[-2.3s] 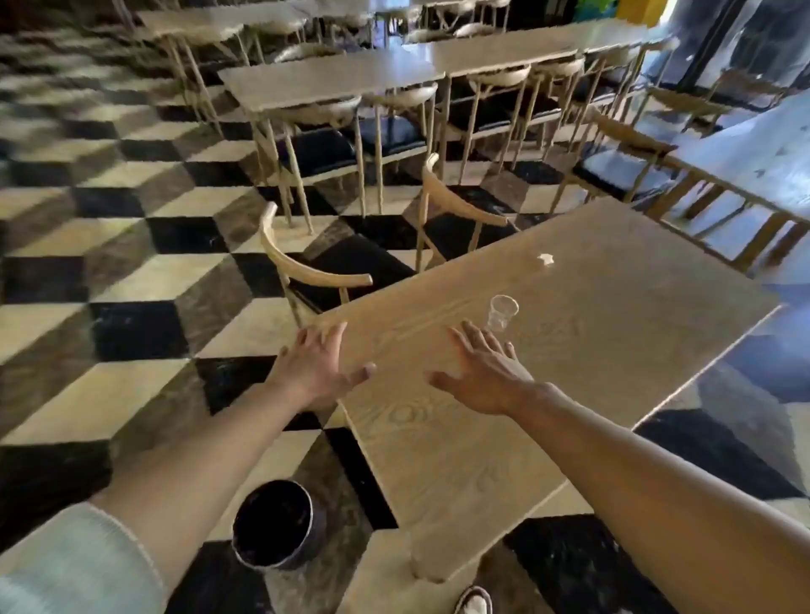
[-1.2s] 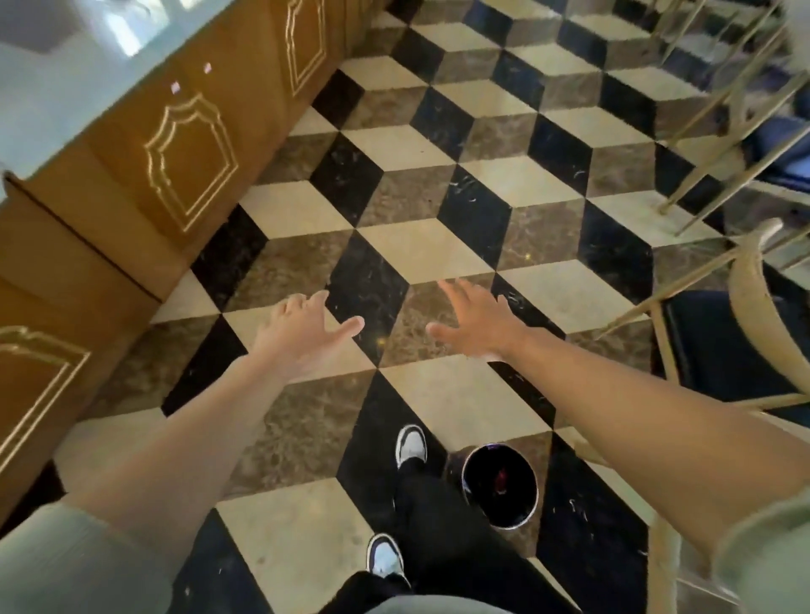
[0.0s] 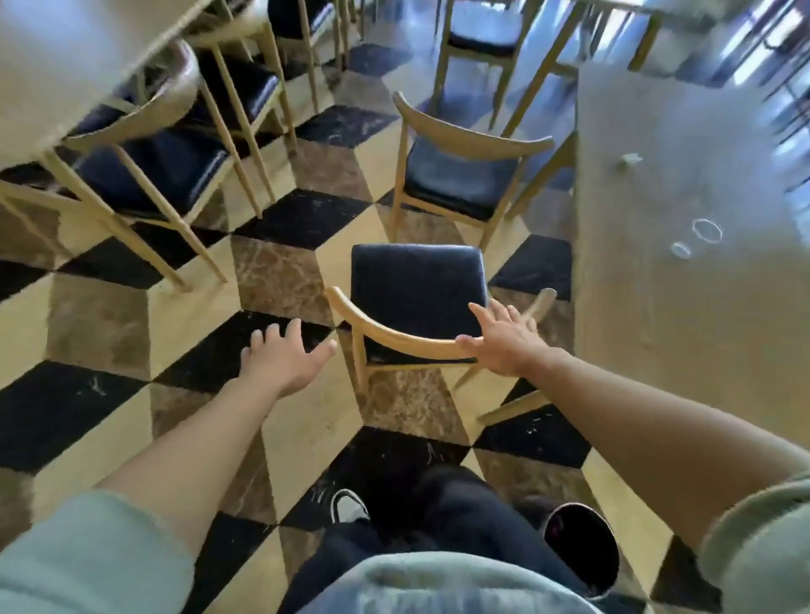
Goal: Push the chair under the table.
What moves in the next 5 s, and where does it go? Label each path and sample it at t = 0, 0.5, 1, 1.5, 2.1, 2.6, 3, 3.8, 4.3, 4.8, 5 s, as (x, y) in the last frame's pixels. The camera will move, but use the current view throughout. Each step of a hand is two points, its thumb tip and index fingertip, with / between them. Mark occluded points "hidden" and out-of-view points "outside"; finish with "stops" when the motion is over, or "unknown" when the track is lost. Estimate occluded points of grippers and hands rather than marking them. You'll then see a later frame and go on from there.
wooden chair with black seat: (418, 304) (418, 299) (454, 281) (519, 297) (529, 285) (532, 275) stops
wooden chair with black seat: (458, 171) (458, 171) (458, 171) (458, 171) (458, 171) (465, 157) (460, 172) (512, 198) (533, 204) stops
left hand: (331, 338)/(292, 319) (371, 294)/(354, 309) (403, 218)/(387, 232) (517, 194)/(497, 210) (561, 181)/(538, 187) (432, 95)/(429, 105) (417, 95)/(407, 115) (509, 77)/(492, 94) (549, 84)/(558, 87) (537, 95)/(532, 101) (529, 111)/(518, 121)
right hand: (461, 335)/(474, 302) (476, 322)/(483, 335) (471, 310)/(468, 336) (509, 303)/(487, 329) (524, 275)/(502, 296) (491, 123)/(505, 121) (489, 139)/(493, 155) (470, 138)/(482, 146) (512, 127)/(524, 133) (513, 138)/(545, 140) (523, 196)/(516, 221)

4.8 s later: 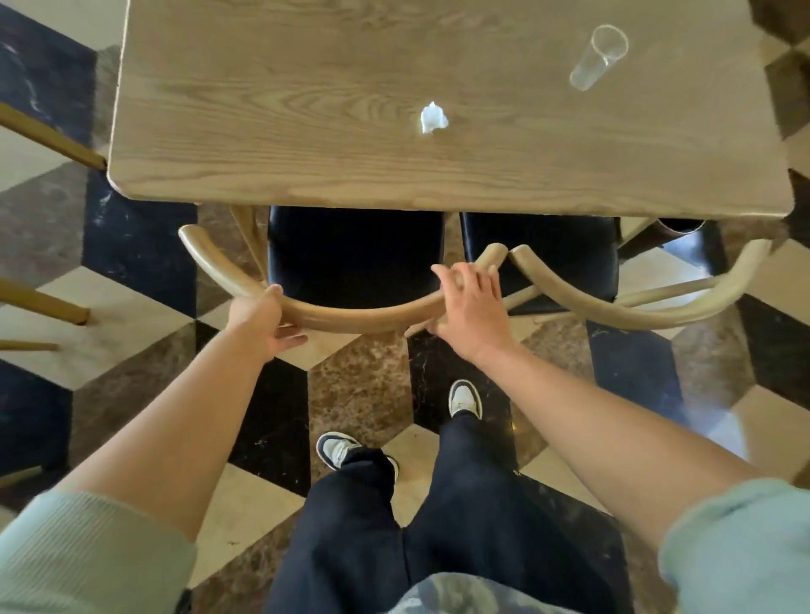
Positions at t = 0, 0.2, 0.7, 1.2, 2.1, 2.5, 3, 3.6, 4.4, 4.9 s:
wooden chair with black seat: (551, 266) (558, 267) (574, 266) (564, 266) (588, 260) (592, 258) (567, 285) hidden hidden hidden
wooden chair with black seat: (354, 263) (349, 261) (323, 270) (339, 257) (333, 279) (341, 275) (336, 223) stops
left hand: (282, 292)/(273, 300) (351, 304)/(343, 320) (360, 303)/(353, 311) (371, 301)/(359, 309) (375, 304)/(365, 321) (384, 298)/(372, 316) (246, 360)/(261, 372) outside outside outside
right hand: (434, 325)/(444, 269) (612, 297)/(659, 302) (641, 304)/(639, 312) (640, 299)/(628, 313) (644, 303)/(636, 311) (650, 294)/(630, 311) (368, 371)/(366, 378) outside outside outside

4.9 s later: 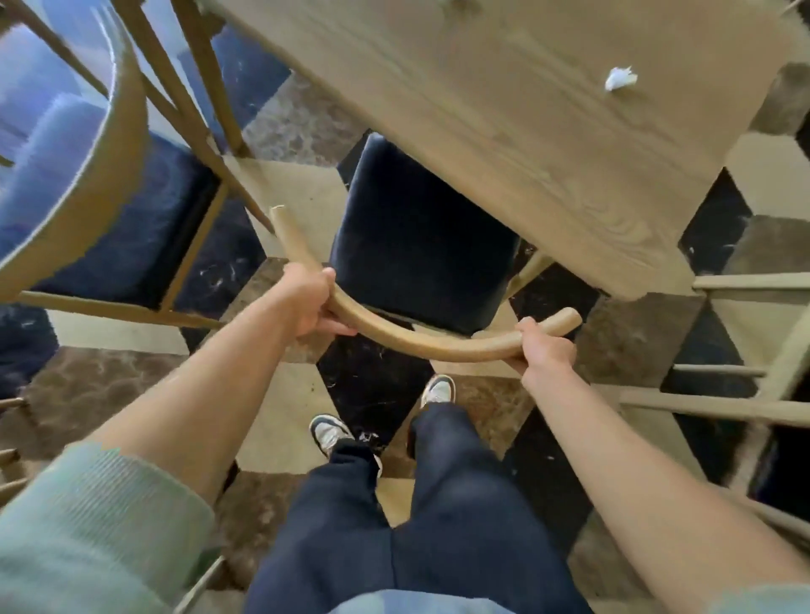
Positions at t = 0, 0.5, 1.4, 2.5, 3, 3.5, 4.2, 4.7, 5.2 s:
wooden chair with black seat: (424, 253) (429, 258) (364, 197) stops
wooden chair with black seat: (108, 203) (108, 203) (86, 201) (224, 171) (248, 160) (225, 162) (248, 136) (246, 126) (231, 109)
left hand: (330, 271)/(325, 283) (335, 225)/(323, 222) outside/(21, 288) outside (4, 98)/(10, 102) outside (33, 7)/(43, 14) outside outside
right hand: (518, 321)/(536, 334) (510, 318)/(529, 337) (84, 142)/(96, 156) (173, 188)/(213, 211) (180, 177)/(219, 212) (108, 178)/(150, 215) (141, 103)/(182, 138) (136, 82)/(174, 123) (161, 77)/(194, 130)

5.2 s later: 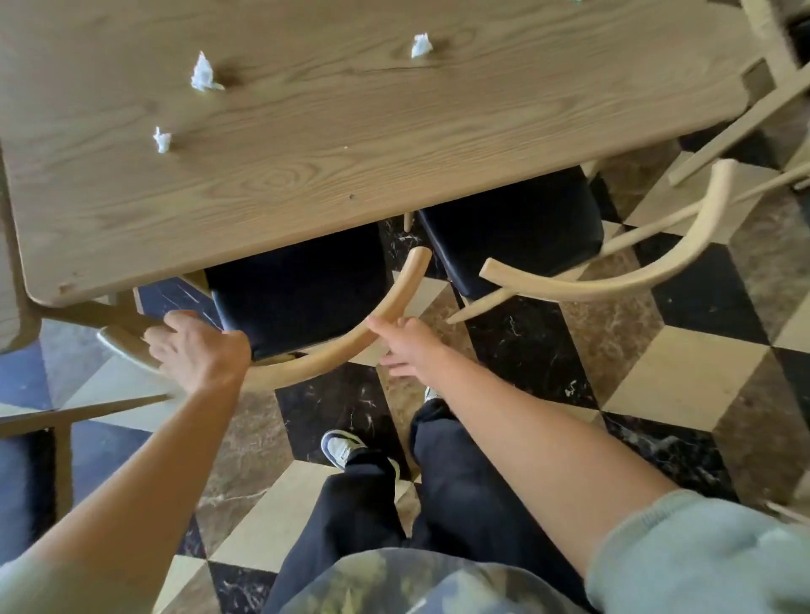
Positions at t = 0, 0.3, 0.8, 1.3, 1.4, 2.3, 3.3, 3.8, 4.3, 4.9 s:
wooden chair with black seat: (521, 238) (528, 238) (557, 229) (542, 228) (538, 227) hidden (187, 322) (187, 322) (187, 322) hidden
wooden chair with black seat: (301, 297) (231, 307) stops
wooden chair with black seat: (28, 487) (28, 487) (28, 487) (28, 487) (28, 487) (28, 487) outside outside outside outside
left hand: (226, 346)/(190, 332) (459, 298)/(460, 319) (510, 271)/(512, 277) (481, 249)/(484, 273) (463, 252)/(468, 280) outside outside outside outside outside
right hand: (367, 315)/(386, 325) (587, 275)/(575, 296) (675, 236)/(684, 241) (653, 230)/(645, 250) (627, 245)/(618, 273) outside outside outside outside/(11, 440) outside

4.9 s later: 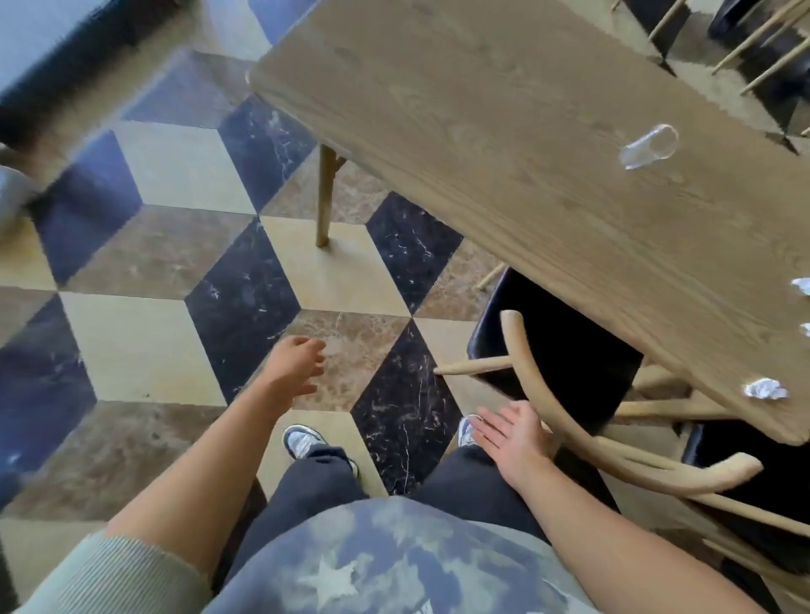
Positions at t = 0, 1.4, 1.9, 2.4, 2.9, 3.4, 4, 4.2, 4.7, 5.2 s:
wooden chair with black seat: hidden outside outside outside (552, 12) (532, 44) (516, 52) (516, 55) (514, 62) (514, 62)
left hand: (320, 340)/(324, 345) outside outside outside outside outside outside/(613, 6) outside/(613, 19) outside/(637, 1) outside
right hand: (511, 405)/(500, 410) outside outside outside outside outside outside outside outside outside

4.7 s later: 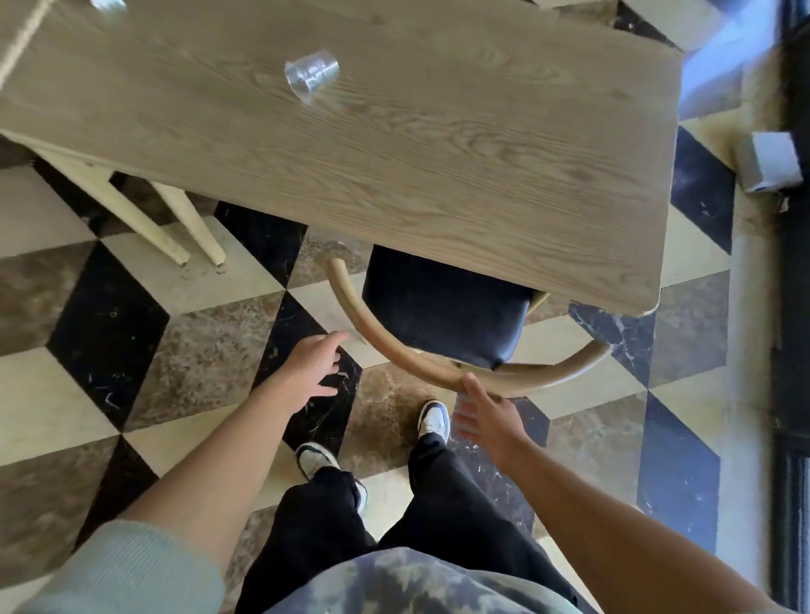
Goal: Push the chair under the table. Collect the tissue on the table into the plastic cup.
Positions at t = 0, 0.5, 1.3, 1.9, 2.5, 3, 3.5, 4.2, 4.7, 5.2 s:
clear plastic cup: (311, 75) (311, 75) (311, 75) (201, 46) outside outside outside outside outside outside
crumpled white tissue: (109, 5) (109, 5) (109, 5) (109, 5) outside hidden hidden hidden hidden hidden
left hand: (346, 332)/(338, 340) outside/(22, 348) outside (116, 52)/outside outside outside outside outside outside outside
right hand: (463, 375)/(461, 395) (192, 330)/(192, 332) (90, 129)/(86, 139) (205, 47)/(203, 30) outside outside outside outside outside outside

